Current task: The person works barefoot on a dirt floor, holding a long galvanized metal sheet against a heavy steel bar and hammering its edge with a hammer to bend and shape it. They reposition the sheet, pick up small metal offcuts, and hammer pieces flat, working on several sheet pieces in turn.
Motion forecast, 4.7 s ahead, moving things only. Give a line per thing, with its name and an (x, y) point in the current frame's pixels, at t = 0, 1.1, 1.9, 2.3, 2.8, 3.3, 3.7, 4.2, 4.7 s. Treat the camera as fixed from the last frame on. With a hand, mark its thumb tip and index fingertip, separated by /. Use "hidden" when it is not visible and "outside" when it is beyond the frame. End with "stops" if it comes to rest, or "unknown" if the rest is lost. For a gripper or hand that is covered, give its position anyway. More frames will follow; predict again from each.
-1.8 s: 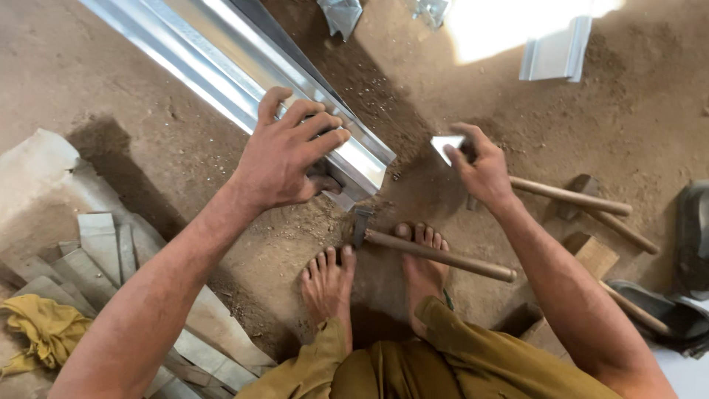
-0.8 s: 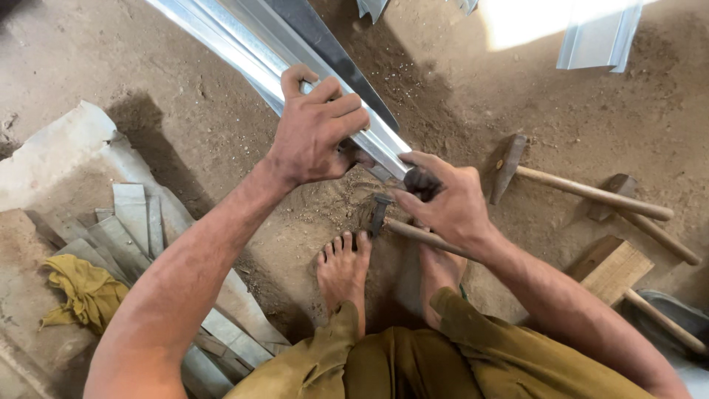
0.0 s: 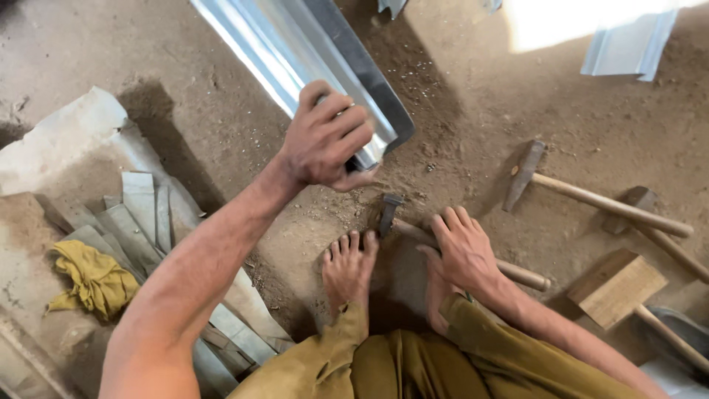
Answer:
long galvanized metal channel: (294, 61) (300, 67) (312, 95) (317, 111) (329, 121) (326, 114) (326, 112) (290, 126) (306, 122)
small dark-headed hammer: (432, 241) (436, 169) (461, 186) (457, 237) (447, 257) stops
large cross-peen hammer: (593, 199) (593, 199) (593, 199) (593, 199) (593, 199) (593, 199) (593, 199) (593, 199) (580, 192)
small triangular metal piece: hidden hidden hidden hidden (376, 191) (375, 173) (375, 172) (339, 191) (354, 184)
left hand: (381, 166)/(359, 135) (367, 145)/(356, 116) (391, 178)/(396, 141) (395, 198)/(393, 173) (387, 191)/(353, 145) (389, 177)/(358, 134) (390, 177)/(358, 134) (354, 197)/(321, 155) (372, 183)/(342, 143)
right hand: (421, 246)/(429, 217) (442, 150)/(454, 149) (449, 161)/(468, 168) (446, 243)/(451, 224) (372, 182)/(368, 176) (458, 165)/(453, 155) (442, 163)/(442, 156) (365, 164)/(362, 160) (558, 200)/(588, 188)

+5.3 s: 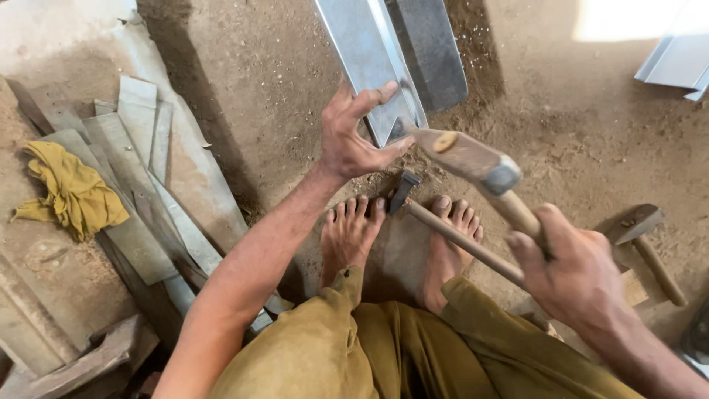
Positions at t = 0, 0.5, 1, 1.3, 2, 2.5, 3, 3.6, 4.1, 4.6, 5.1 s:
long galvanized metal channel: (368, 55) (366, 45) (370, 53) (376, 46) (372, 40) (429, 59) (422, 34) (429, 23) (473, 39) outside (487, 55)
large cross-peen hammer: (504, 199) (490, 178) (498, 193) (523, 199) (535, 215) (566, 227) (566, 227) (566, 227) (566, 227) (566, 227) (557, 215)
small triangular metal piece: (399, 131) (400, 130) (400, 129) (408, 119) (405, 120) hidden hidden hidden hidden hidden (494, 85)
left hand: (410, 137)/(395, 90) (411, 139)/(397, 88) (407, 136)/(397, 89) (417, 132)/(401, 81) (415, 131)/(403, 85) (405, 98)/(428, 43) (388, 61)/outside (406, 56)/outside unknown
right hand: (505, 222)/(521, 224) (495, 213)/(513, 212) (499, 213)/(504, 211) (496, 209)/(514, 206) (531, 240)/(552, 237) (467, 152)/(462, 138) (465, 133)/(465, 122) (439, 101)/(475, 48) (469, 72)/(453, 64) (436, 96)/(429, 85) (538, 208)/(568, 203)

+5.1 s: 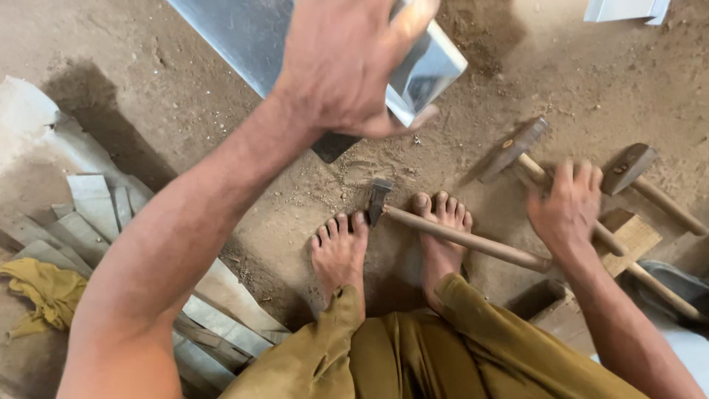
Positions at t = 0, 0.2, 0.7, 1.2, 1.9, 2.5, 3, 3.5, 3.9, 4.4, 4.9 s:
long galvanized metal channel: (410, 55) (308, 23) (314, 13) (318, 10) (318, 4) outside outside outside outside outside outside
large cross-peen hammer: (543, 180) (544, 193) (467, 159) (550, 218) (518, 205) (656, 246) (661, 163) outside (495, 179) (656, 274) (554, 176)
small triangular metal piece: (427, 83) (394, 111) (397, 109) (399, 107) (396, 107) (398, 102) (398, 103) (393, 105) (396, 105) stops
left hand: (427, 110)/(404, 16) (408, 122)/(387, 36) (398, 124)/(384, 43) (386, 127)/(391, 43) (386, 126)/(388, 46) (387, 128)/(386, 50) (390, 129)/(387, 49) (385, 131)/(388, 52) (382, 125)/(391, 46) (388, 125)/(390, 51) (388, 129)/(400, 40)
right hand: (523, 176)/(553, 163) (552, 224)/(570, 224) (501, 209)/(516, 213) (504, 207)/(518, 204) (504, 218)/(510, 218) (560, 260)/(539, 247) (597, 153)/(573, 155) outside/(708, 174) (515, 215)/(518, 228) (629, 250)/(598, 247) (563, 206)/(587, 197)

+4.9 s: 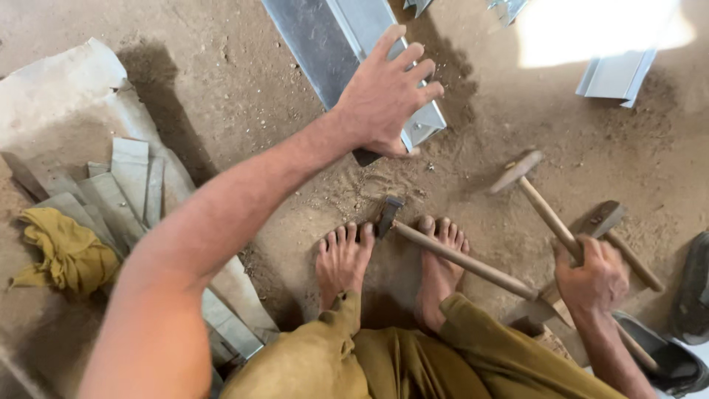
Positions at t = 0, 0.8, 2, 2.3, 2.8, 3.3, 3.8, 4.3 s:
long galvanized metal channel: (371, 28) hidden outside outside outside outside (328, 38) (327, 42)
small dark-headed hammer: (456, 257) (445, 218) (449, 227) stops
small triangular metal piece: hidden hidden hidden (520, 24) (486, 141) (490, 143) (443, 176) (440, 187)
right hand: (548, 245)/(569, 240) (434, 232)/(444, 206) (475, 117)/(487, 101) (517, 46)/(528, 38) (486, 147)/(493, 124) (488, 159)/(502, 126) (431, 177)/(450, 139) (423, 199)/(441, 158)

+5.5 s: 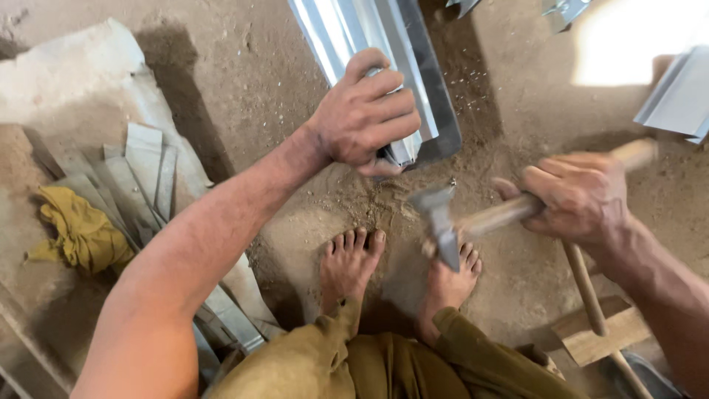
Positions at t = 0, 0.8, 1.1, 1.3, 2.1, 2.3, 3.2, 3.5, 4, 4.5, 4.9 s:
long galvanized metal channel: (354, 39) (351, 48) (350, 84) (353, 105) (358, 105) (358, 106) (347, 106) (354, 102) (360, 98) (358, 90) (364, 89)
small dark-headed hammer: (510, 211) (488, 173) (485, 248) (453, 257) stops
large cross-peen hammer: (579, 272) (579, 272) (579, 272) (579, 272) (579, 272) (579, 272) (579, 272) (574, 241) (482, 248) (491, 263) (507, 282)
small triangular metal piece: hidden hidden hidden (402, 193) (401, 181) (404, 180) (390, 177) (399, 177) (398, 172) (402, 169) (405, 164)
left hand: (406, 171)/(396, 122) (411, 142)/(394, 114) (416, 193)/(419, 162) (408, 201)/(401, 173) (412, 189)/(391, 140) (412, 185)/(393, 140) (398, 187)/(376, 138) (405, 183)/(383, 135) (407, 179)/(392, 132) (412, 177)/(393, 134) (415, 173)/(397, 129)
right hand: (497, 186)/(536, 197) (486, 144)/(516, 156) (482, 252)/(487, 242) (429, 231)/(433, 199) (481, 181)/(475, 165) (460, 189)/(459, 180) (493, 194)/(513, 171) (570, 262)/(592, 259) (496, 262)/(508, 258) (494, 265)/(505, 246) (503, 267)/(526, 259)

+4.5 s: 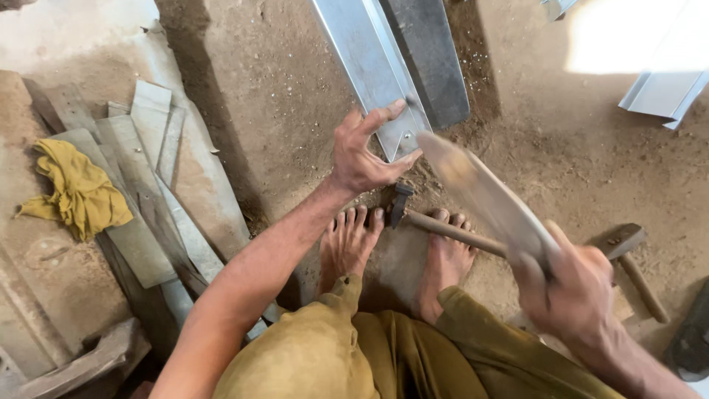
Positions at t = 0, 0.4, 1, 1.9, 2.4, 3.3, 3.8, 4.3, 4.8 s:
long galvanized metal channel: (368, 64) (374, 62) (372, 50) (425, 63) (431, 53) (476, 87) (411, 13) (498, 73) (416, 23)
large cross-peen hammer: (504, 211) (521, 220) (492, 221) (586, 224) (586, 224) (586, 224) (586, 224) (586, 224) (560, 225)
small triangular metal piece: (407, 144) (411, 138) (412, 138) hidden hidden hidden hidden (500, 103) (450, 127)
left hand: (415, 154)/(401, 108) (419, 149)/(405, 102) (417, 148)/(407, 100) (396, 75)/(411, 32) (397, 76)/(418, 20) (484, 41)/(465, 45) (413, 144)/(445, 62) (486, 124)/(482, 46) (441, 142)/(467, 61)
right hand: (499, 227)/(507, 214) (509, 227)/(529, 221) (504, 243)/(516, 245) (464, 157)/(466, 151) (445, 134)/(452, 123) (467, 99)/(456, 91) (443, 113)/(429, 110) (522, 164)/(545, 148) (550, 275)/(565, 271)

